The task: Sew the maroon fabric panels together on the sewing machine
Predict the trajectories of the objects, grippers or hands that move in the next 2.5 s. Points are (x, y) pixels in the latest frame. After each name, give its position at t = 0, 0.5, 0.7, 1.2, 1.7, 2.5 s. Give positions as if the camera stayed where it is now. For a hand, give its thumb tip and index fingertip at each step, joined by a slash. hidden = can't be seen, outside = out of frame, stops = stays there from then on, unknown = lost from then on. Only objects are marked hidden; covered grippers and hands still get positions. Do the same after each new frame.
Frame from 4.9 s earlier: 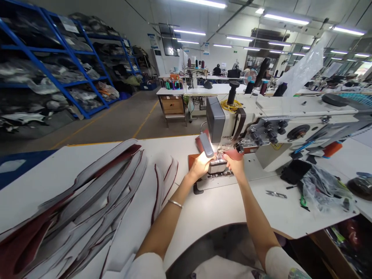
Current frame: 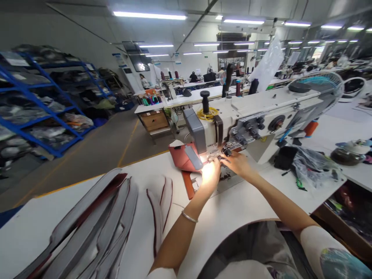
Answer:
metal thread snips: (224, 157) (257, 180) (280, 189) stops
small metal bobbin: hidden hidden hidden (260, 270) (245, 257) (247, 259)
left hand: (214, 165)/(215, 164) (226, 187)/(225, 183) (261, 240)/(258, 240) (257, 266)/(261, 271) (240, 258)/(244, 256) (243, 258)/(247, 258)
right hand: (223, 160)/(222, 159) (256, 179)/(257, 178) (279, 173)/(284, 176) (272, 233)/(272, 234) (258, 262)/(260, 258) (269, 268)/(273, 271)

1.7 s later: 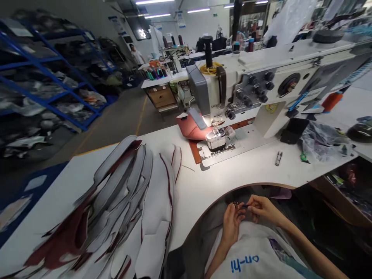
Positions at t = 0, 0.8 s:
right hand: (248, 208)/(251, 207) (256, 213)/(260, 217)

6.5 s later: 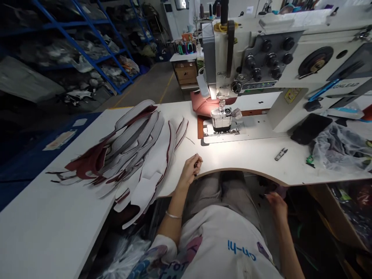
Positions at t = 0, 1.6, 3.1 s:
left hand: (202, 154)/(203, 162) (263, 203)/(256, 206) (242, 152)/(246, 145)

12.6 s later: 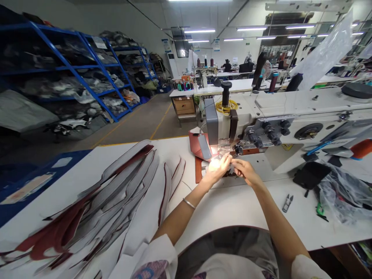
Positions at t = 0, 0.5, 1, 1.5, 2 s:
left hand: (228, 163)/(233, 160) (226, 162)/(229, 165) (223, 163)/(229, 162) (220, 193)/(222, 188) (227, 167)/(228, 165)
right hand: (233, 164)/(229, 163) (234, 169)/(231, 170) (210, 190)/(208, 191) (225, 184)/(219, 183) (232, 170)/(232, 173)

